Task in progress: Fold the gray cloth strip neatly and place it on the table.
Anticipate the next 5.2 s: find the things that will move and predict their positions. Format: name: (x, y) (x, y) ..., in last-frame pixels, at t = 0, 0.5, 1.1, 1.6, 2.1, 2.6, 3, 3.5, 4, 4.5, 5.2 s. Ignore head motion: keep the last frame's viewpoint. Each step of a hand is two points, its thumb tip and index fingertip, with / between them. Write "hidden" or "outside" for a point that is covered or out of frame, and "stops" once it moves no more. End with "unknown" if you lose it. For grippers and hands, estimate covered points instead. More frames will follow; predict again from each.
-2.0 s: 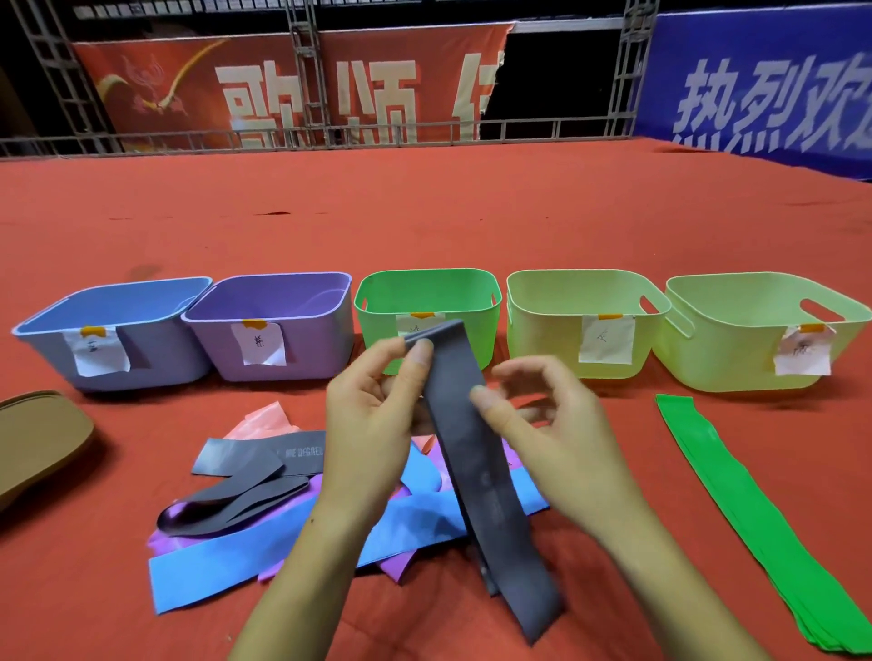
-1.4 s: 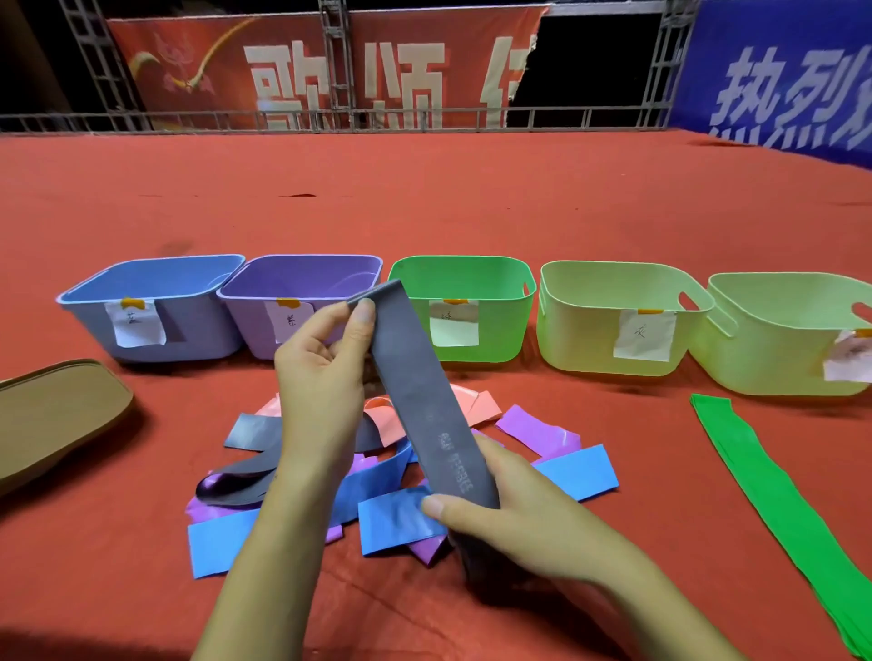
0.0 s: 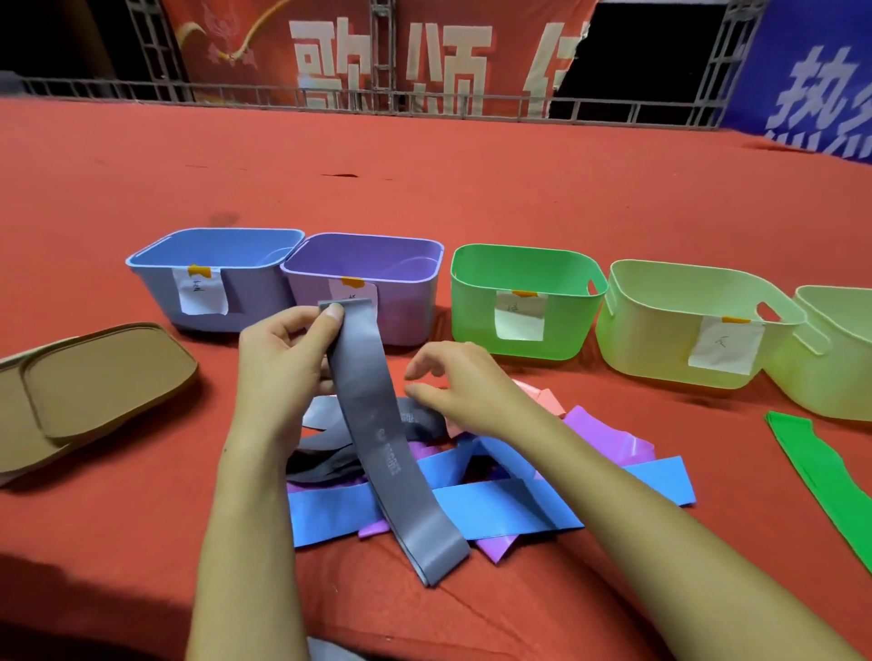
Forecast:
stack of gray bands: (380, 450) (388, 449) (412, 449) (414, 451) (413, 450) (420, 452) (535, 456) (620, 534) (650, 537) (672, 473) (556, 406)
gray band with lettering: (416, 418) (442, 366) (636, 521) (632, 509) (623, 503) (621, 483) (671, 478) (701, 469) (713, 477) (688, 476) hidden
left hand: (338, 309)/(349, 328) (344, 305)/(355, 323) (408, 314)/(419, 332) (419, 318)/(425, 332) (419, 316)/(428, 332) (438, 320)/(444, 334) (533, 322)/(545, 339) (646, 342)/(670, 356) (654, 353)/(702, 377) (647, 352)/(660, 344) (510, 280)/(520, 273)
right hand: (410, 388)/(410, 381) (449, 353)/(447, 346) (618, 493)/(622, 481) (647, 486)/(656, 457) (551, 382)/(563, 389) (569, 371)/(566, 370) (672, 349)/(653, 345) (717, 362)/(721, 349) (713, 359)/(739, 357) (693, 365)/(731, 359) (524, 517)/(549, 460)

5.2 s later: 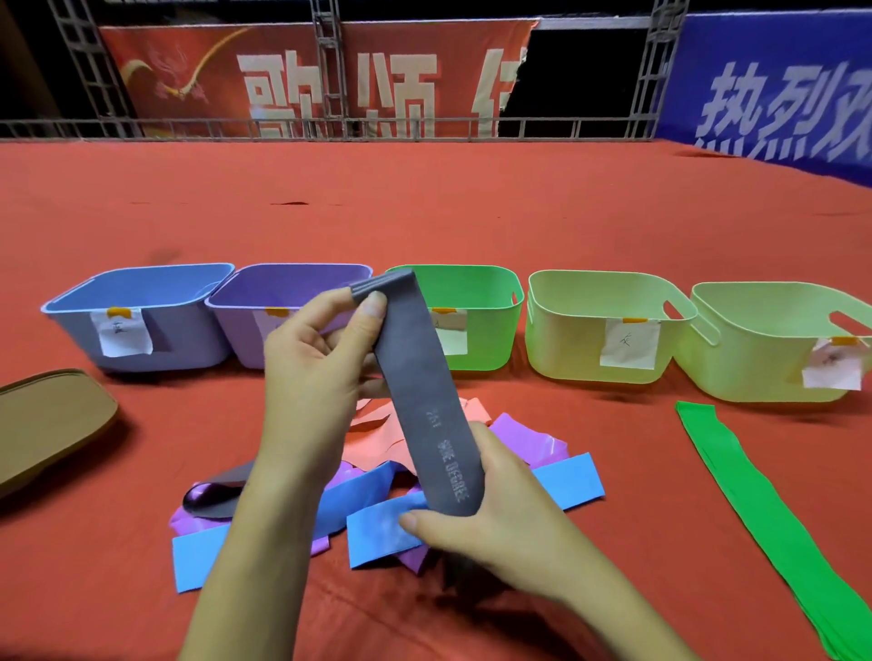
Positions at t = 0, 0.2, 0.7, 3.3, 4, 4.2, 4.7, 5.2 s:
stack of gray bands: (431, 416) (427, 466) (430, 506) (422, 505) (421, 550) (429, 564) (440, 572) (432, 558)
gray band: (218, 493) (218, 493) (218, 493) (326, 272) (452, 443) (466, 446) (474, 448) (489, 466)
left hand: (377, 302)/(389, 295) (390, 322)/(403, 316) (410, 363)/(422, 371) (391, 364)/(397, 394) (412, 376)/(422, 392) (436, 376)/(445, 393) (450, 386)/(467, 384) (443, 377)/(466, 379)
right hand: (408, 524)/(435, 466) (400, 555)/(411, 491) (454, 524)/(466, 492) (327, 228)/(352, 178) (469, 439)/(481, 373) (481, 437)/(488, 386) (504, 380)/(506, 375) (491, 391)/(498, 382)

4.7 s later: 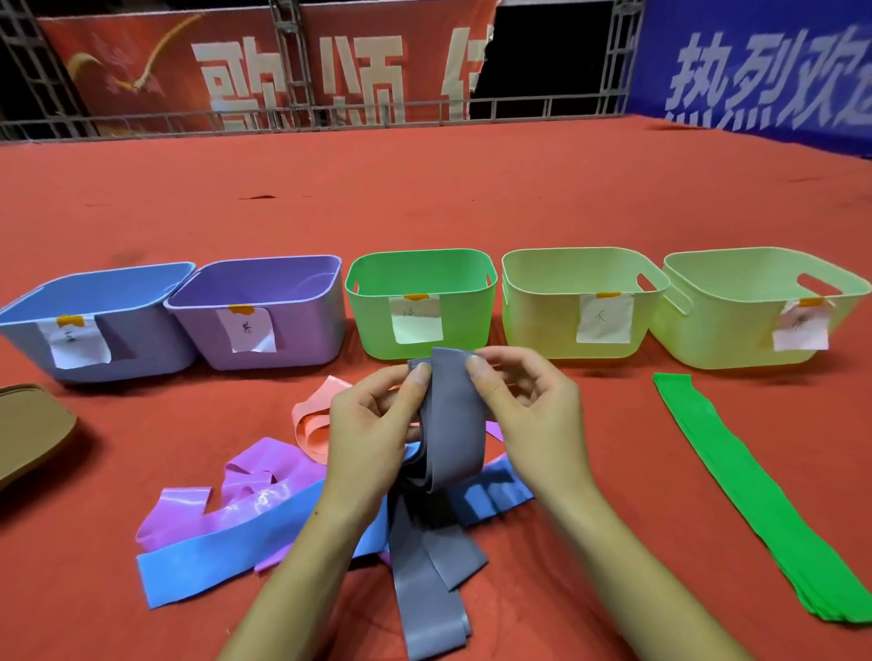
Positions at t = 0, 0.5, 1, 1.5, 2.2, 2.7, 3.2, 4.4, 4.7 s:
stack of gray bands: (420, 566) (407, 553) (411, 552) (413, 521) (364, 402) (373, 399) (384, 389) (382, 428) (371, 438)
gray band: (452, 436) (466, 454) (452, 454) (434, 443) hidden hidden hidden hidden hidden
left hand: (422, 374)/(438, 372) (412, 365)/(437, 366) (413, 369)/(444, 373) (395, 344)/(397, 372) (294, 269)/(311, 288) (314, 262)/(329, 265) (334, 265)/(347, 265) (310, 286)/(315, 285) (291, 297)/(299, 299)
right hand: (476, 364)/(478, 359) (463, 377)/(470, 367) (463, 378)/(468, 375) (427, 394)/(458, 374) (401, 469)/(404, 406) (403, 485)/(431, 480) (350, 499)/(411, 392) (416, 541)/(414, 497) (426, 544)/(452, 526)

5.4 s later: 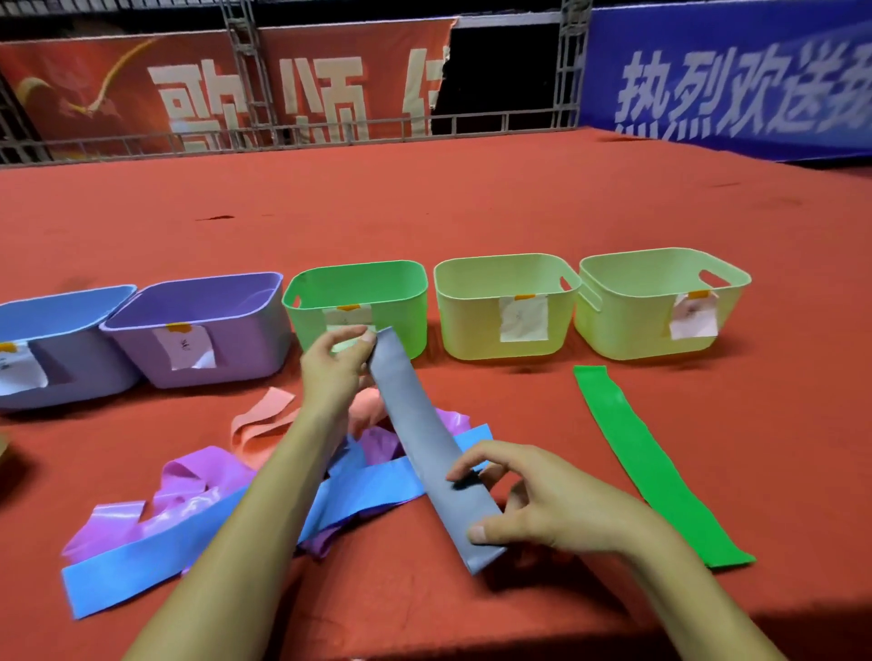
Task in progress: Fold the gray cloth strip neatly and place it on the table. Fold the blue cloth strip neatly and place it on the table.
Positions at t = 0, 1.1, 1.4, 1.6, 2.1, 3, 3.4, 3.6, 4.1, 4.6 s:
stack of gray bands: (432, 450) (565, 459) (564, 458) (564, 455) (458, 453) stops
blue band: (384, 484) (384, 484) (384, 484) (384, 484) (384, 484) (365, 483) (346, 468) (338, 468) (306, 483) (275, 499)
left hand: (371, 339)/(368, 336) (489, 367)/(485, 367) (497, 367)/(491, 369) (501, 365)/(494, 366) (466, 371)/(464, 361) (396, 432)/(391, 418) (334, 384)/(330, 395) (314, 373)/(307, 386) (273, 377)/(266, 389) (230, 375)/(230, 386)
right hand: (474, 534)/(455, 481) (569, 529)/(544, 492) (564, 533)/(545, 490) (558, 532)/(547, 492) (511, 450)/(523, 446) (409, 428)/(409, 391) (351, 491)/(350, 441) (357, 478)/(352, 437) (384, 468)/(380, 446) (331, 504)/(320, 483)

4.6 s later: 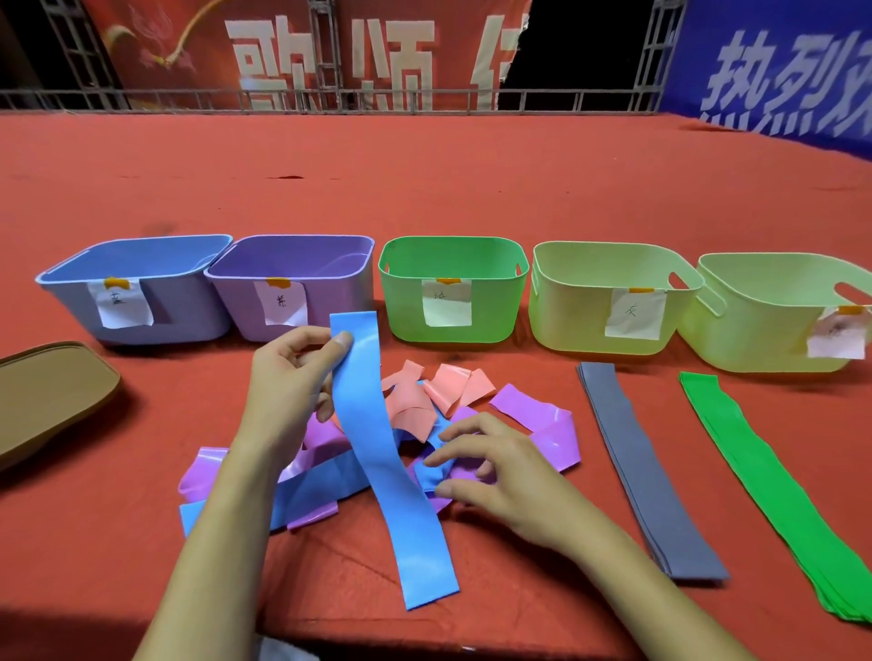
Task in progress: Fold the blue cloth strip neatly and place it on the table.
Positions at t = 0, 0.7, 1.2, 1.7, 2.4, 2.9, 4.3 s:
blue band: (387, 470) (396, 460) (470, 452) (460, 506) (461, 520) (459, 502) (370, 447)
blue band: (432, 463) (476, 400) (589, 390) (547, 483) (554, 486) (521, 485) hidden
left hand: (347, 337)/(344, 348) (353, 328)/(353, 345) (446, 348)/(441, 353) (489, 361)/(492, 375) (503, 366)/(518, 377) (463, 351)/(470, 354) (324, 298)/(333, 315)
right hand: (440, 484)/(429, 460) (510, 385)/(502, 384) (660, 304)/(638, 309) (566, 344)/(552, 348) (555, 350)/(556, 359) (522, 367)/(537, 369) (456, 444)/(455, 436)

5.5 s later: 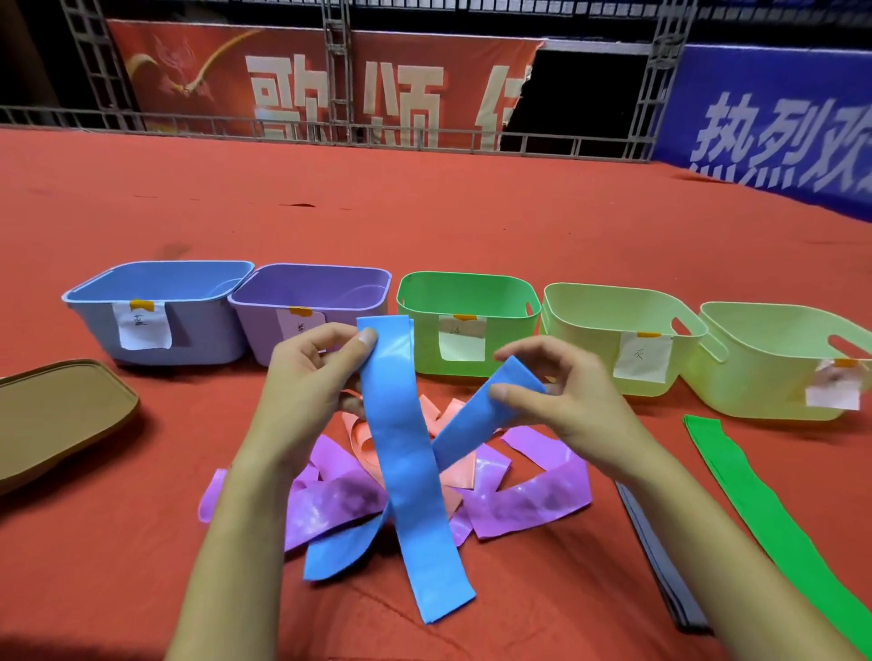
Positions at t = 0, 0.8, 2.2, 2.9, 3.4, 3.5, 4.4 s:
blue band: (409, 470) (463, 463) (541, 500) (463, 439) (461, 467) (465, 475) (473, 479)
blue band: (461, 433) (592, 415) (580, 484) hidden hidden hidden hidden
purple band: (548, 491) (548, 491) (548, 491) (548, 491) (548, 491) (548, 491) (516, 368)
left hand: (370, 334)/(381, 349) (436, 327)/(453, 345) (529, 379)/(531, 399) (416, 303)/(435, 321) (402, 307)/(418, 323) (409, 320)/(423, 335) (443, 323)/(459, 340)
right hand: (496, 390)/(500, 362) (578, 315)/(554, 318) (564, 384)/(573, 375) (432, 506)/(458, 446) (432, 522)/(444, 467) (444, 526)/(450, 474) (506, 363)/(518, 324)

